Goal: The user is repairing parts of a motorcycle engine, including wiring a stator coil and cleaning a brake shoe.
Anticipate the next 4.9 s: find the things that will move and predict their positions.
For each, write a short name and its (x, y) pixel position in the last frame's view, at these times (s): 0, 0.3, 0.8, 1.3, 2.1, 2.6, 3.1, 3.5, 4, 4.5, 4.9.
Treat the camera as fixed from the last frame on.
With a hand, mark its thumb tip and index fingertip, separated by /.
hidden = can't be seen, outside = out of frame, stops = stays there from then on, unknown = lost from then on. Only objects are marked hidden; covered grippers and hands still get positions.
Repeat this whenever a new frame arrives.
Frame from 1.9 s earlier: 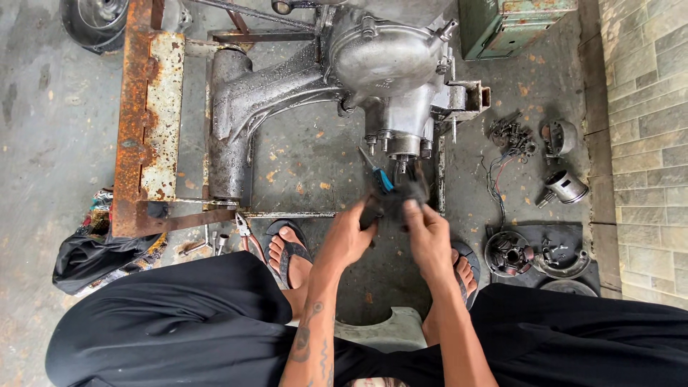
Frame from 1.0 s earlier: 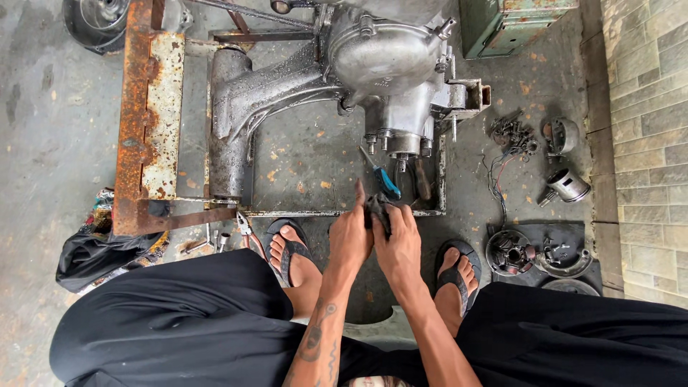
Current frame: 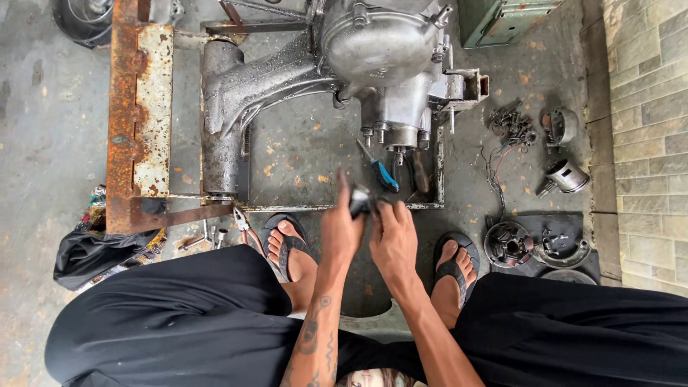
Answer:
curved metal brake shoe: (358, 201) (340, 194) (350, 190) (340, 196) (347, 215) (352, 214) (356, 213) (365, 231) (367, 232) (362, 230) (358, 226)
dark cleaning rag: (380, 204) (395, 203) (388, 222) (391, 216) (365, 224) (362, 221) (368, 220) (380, 210) (381, 208) (378, 209) (371, 210)
left hand: (360, 211)/(344, 166) (346, 196)/(322, 157) (357, 197)/(340, 158) (354, 199)/(344, 173) (344, 192)/(359, 181) (349, 190)/(361, 189) (355, 190)/(368, 186) (376, 202)/(378, 199) (376, 203)/(380, 211) (358, 195)/(363, 209) (348, 186)/(359, 201)
right hand: (373, 216)/(374, 209) (392, 202)/(391, 192) (377, 220)/(380, 211) (380, 213)/(381, 207) (363, 235)/(356, 231) (361, 231)/(352, 221) (360, 227)/(355, 217) (377, 209)/(380, 198) (377, 207)/(375, 205) (369, 207)/(368, 209) (387, 202)/(376, 213)

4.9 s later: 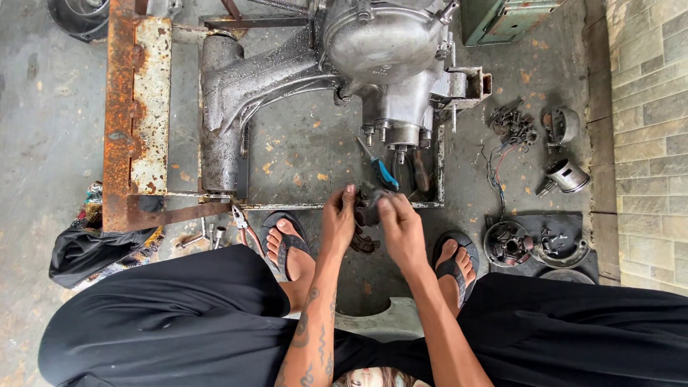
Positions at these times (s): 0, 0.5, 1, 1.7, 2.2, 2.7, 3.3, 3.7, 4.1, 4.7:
curved metal brake shoe: (359, 224) (372, 222) (375, 223) (383, 230) (365, 225) (371, 229) (370, 229) (363, 225) (334, 215) (350, 201)
dark cleaning rag: (372, 207) (384, 211) (382, 202) (396, 201) (425, 200) (381, 204) (377, 203) (403, 198) (358, 231) (362, 237)
left hand: (349, 184)/(360, 199) (384, 196)/(376, 211) (364, 190)/(372, 207) (378, 192)/(381, 213) (355, 184)/(365, 197) (367, 187)/(374, 208) (360, 184)/(368, 203) (371, 189)/(371, 207) (310, 181)/(330, 195) (343, 183)/(364, 195)
right hand: (388, 200)/(378, 210) (400, 193)/(386, 208) (376, 199)/(378, 195) (416, 189)/(399, 204) (434, 188)/(426, 197) (384, 200)/(384, 193) (388, 199)/(388, 189) (415, 191)/(408, 186) (351, 235)/(352, 219) (353, 235)/(353, 224)

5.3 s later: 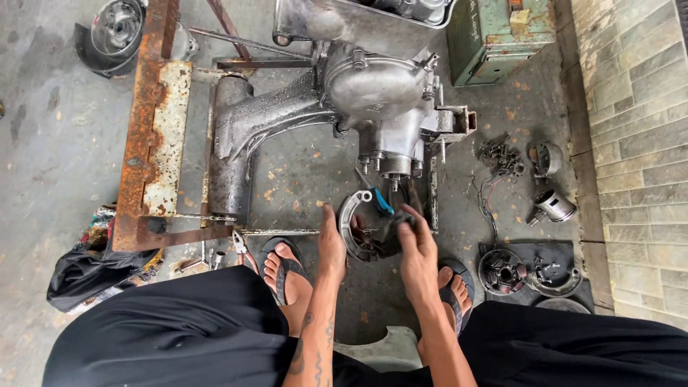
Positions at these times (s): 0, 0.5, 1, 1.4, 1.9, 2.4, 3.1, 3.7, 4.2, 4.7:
curved metal brake shoe: (346, 224) (376, 238) (361, 225) (367, 221) (372, 228) (370, 240) (362, 219) (348, 220) (366, 222) (363, 220)
dark cleaning rag: (390, 234) (384, 232) (371, 252) (375, 231) (393, 242) (398, 229) (380, 234) (368, 239) (393, 233) (382, 225)
left hand: (320, 204)/(353, 227) (373, 218)/(383, 226) (354, 212)/(369, 229) (357, 221)/(365, 214) (367, 217)/(378, 219) (383, 227)/(376, 223) (350, 204)/(367, 202) (334, 202)/(367, 206) (356, 214)/(362, 208) (368, 216)/(361, 212)
right hand: (409, 221)/(404, 205) (389, 229)/(392, 222) (370, 248)/(362, 240) (369, 242)/(363, 225) (406, 226)/(397, 213) (407, 228)/(403, 212) (372, 238)/(380, 212) (366, 243)/(365, 236) (404, 229)/(399, 227) (395, 235)/(395, 215)

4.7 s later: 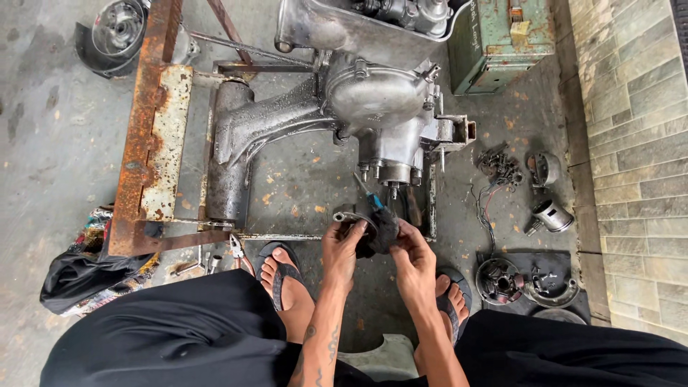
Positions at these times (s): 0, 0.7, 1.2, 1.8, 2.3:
curved metal brake shoe: (360, 226) (367, 232) (376, 236) (348, 215) (355, 210)
left hand: (366, 222)/(359, 217) (374, 223)/(373, 223) (392, 231)/(391, 230) (336, 213)/(337, 213) (346, 204)/(346, 206)
right hand: (392, 242)/(393, 222) (384, 235)/(385, 218) (385, 229)/(392, 209) (373, 251)/(379, 234) (376, 241)/(375, 229)

